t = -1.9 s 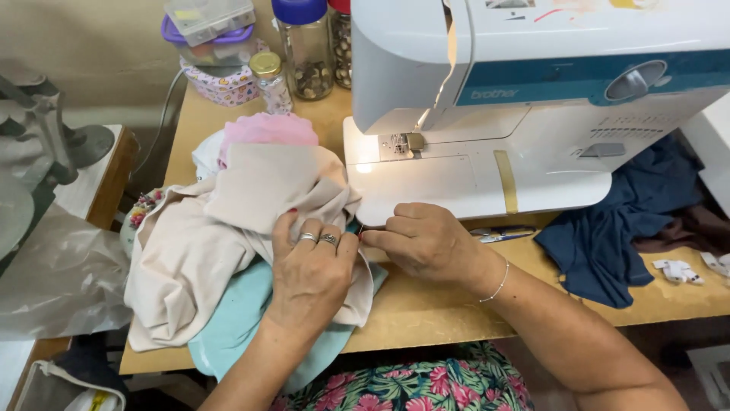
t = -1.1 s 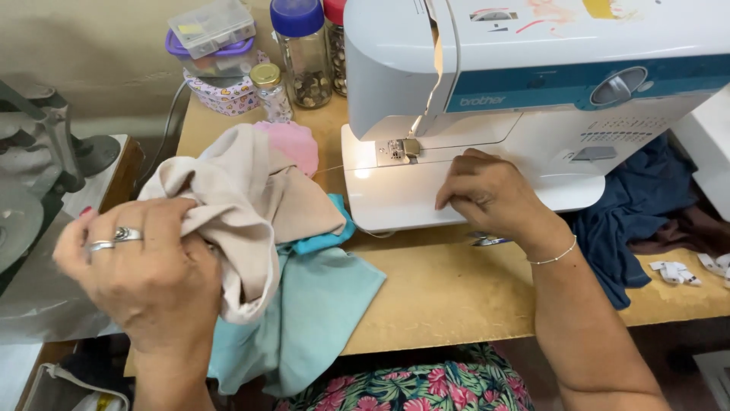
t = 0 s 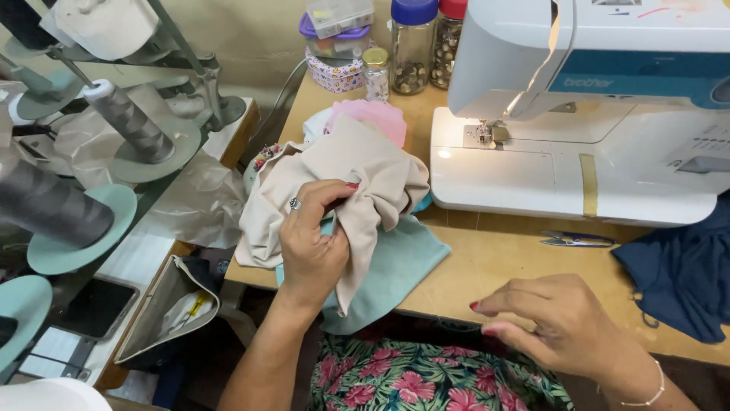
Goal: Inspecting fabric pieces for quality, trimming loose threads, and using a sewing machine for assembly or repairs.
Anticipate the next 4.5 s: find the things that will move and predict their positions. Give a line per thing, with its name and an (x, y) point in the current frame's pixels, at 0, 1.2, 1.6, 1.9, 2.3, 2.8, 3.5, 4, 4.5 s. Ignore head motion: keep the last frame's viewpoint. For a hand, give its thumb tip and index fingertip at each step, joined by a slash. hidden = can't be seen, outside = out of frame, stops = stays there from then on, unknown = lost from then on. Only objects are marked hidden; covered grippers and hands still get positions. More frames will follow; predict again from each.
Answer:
beige fabric piece: (365, 194) (412, 211) stops
white sewing thread: (447, 217) (447, 217) (447, 217) (447, 217) (454, 220) (444, 317) (425, 205) (415, 145) (416, 138)
left hand: (347, 206)/(349, 190) (504, 215)/(478, 188) (415, 133)/(411, 116) (477, 162)/(425, 166) (454, 183)/(448, 190) (462, 191)/(466, 197) (423, 79)/(423, 95) (425, 60)/(432, 63) (428, 56)/(436, 61)
right hand: (485, 330)/(479, 313) (518, 274)/(508, 261) (556, 271)/(546, 268) (552, 264)/(541, 260) (483, 229)/(478, 214) (510, 212)/(498, 190) (473, 162)/(483, 139) (543, 149)/(543, 142) (605, 86)/outside

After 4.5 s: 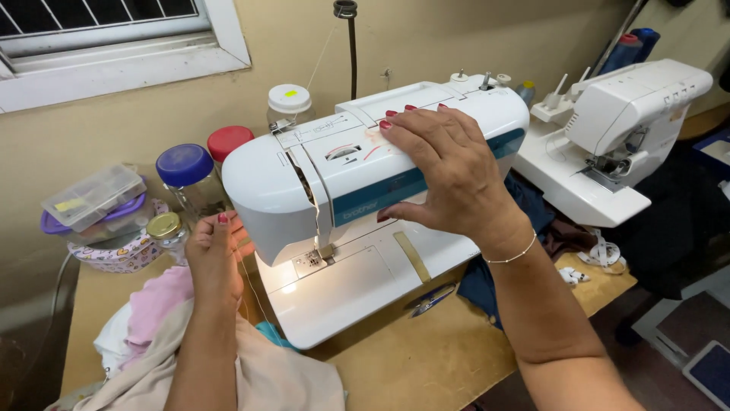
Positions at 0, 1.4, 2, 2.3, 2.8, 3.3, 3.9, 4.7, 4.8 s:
left hand: (219, 215)/(231, 214) (249, 235)/(218, 212) (182, 227)/(123, 217) (175, 251)/(160, 251) (284, 258)/(277, 258) (305, 253)/(279, 256) (310, 254)/(291, 248) (303, 252)/(280, 261) (302, 252)/(276, 263)
right hand: (375, 210)/(381, 132) (439, 148)/(446, 99) unknown

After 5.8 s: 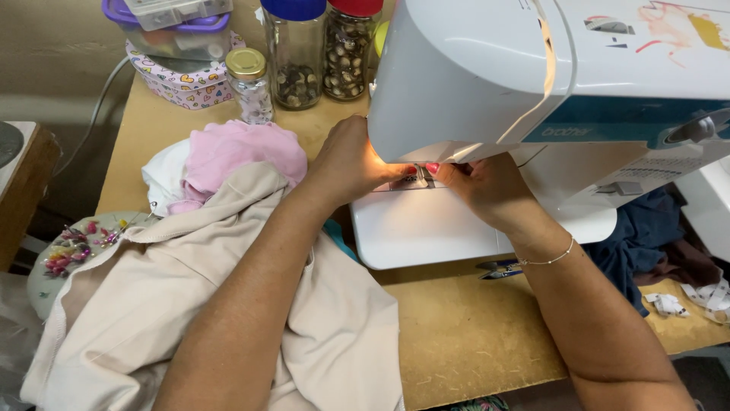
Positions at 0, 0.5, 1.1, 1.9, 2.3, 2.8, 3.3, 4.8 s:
left hand: (413, 170)/(384, 165) (396, 172)/(382, 172) (392, 169)/(382, 164) (397, 167)/(383, 162) (395, 168)/(383, 162) (395, 168)/(381, 163) (396, 166)/(384, 164) (389, 167)/(354, 167)
right hand: (430, 163)/(431, 155) (423, 169)/(429, 157) (421, 164)/(425, 148) (421, 164)/(424, 147) (419, 163)/(423, 147) (422, 165)/(427, 146) (409, 162)/(421, 136) (414, 165)/(414, 153)

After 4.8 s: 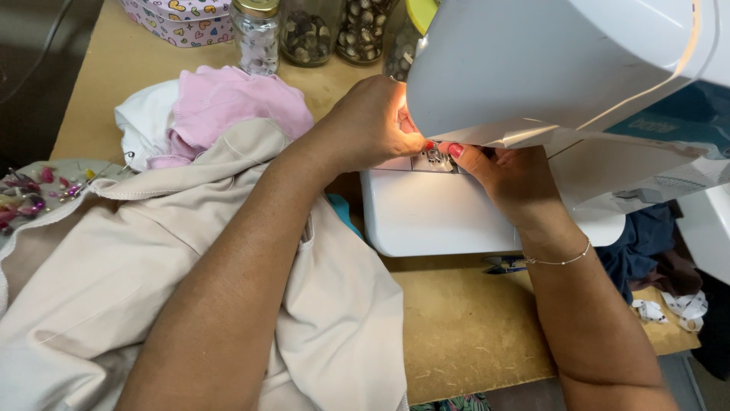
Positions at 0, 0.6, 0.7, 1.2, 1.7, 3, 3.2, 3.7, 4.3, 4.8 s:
blue thread snips: (508, 265) (508, 265) (508, 265) (508, 265) (508, 265) (508, 265) (508, 265) (458, 273) (376, 138) (371, 155)
white sewing thread: hidden hidden hidden hidden hidden (334, 107) (342, 111) (360, 131) (344, 113) (325, 117)
left hand: (416, 146)/(381, 142) (418, 147)/(385, 137) (417, 147)/(384, 141) (418, 145)/(392, 143) (414, 151)/(363, 105) (301, 82)/(289, 84) (304, 78)/(297, 82) (318, 106)/(318, 108) (310, 93)/(309, 96) (283, 80)/(280, 89)
right hand: (445, 147)/(447, 134) (454, 147)/(447, 128) (451, 147)/(442, 132) (448, 145)/(450, 131) (512, 116)/(491, 121) (591, 291)/(584, 286) (540, 286)/(529, 261) (482, 283)/(465, 257) (382, 166)/(410, 168) (381, 178)/(405, 183)

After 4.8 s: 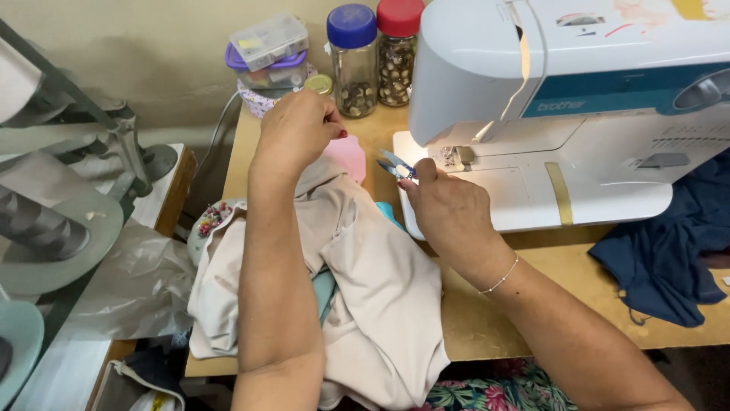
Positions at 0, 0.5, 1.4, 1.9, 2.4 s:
beige fabric piece: (376, 291) (376, 291) (376, 291) (419, 375) outside
blue thread snips: (398, 167) (381, 156) (536, 263) (576, 304) (576, 304)
left hand: (338, 131)/(337, 137) (329, 127)/(327, 132) (423, 190)/(369, 196) outside outside
right hand: (408, 182)/(430, 184) (388, 171)/(408, 177) (546, 272)/(546, 259) (514, 373)/(525, 333) outside/(725, 378)

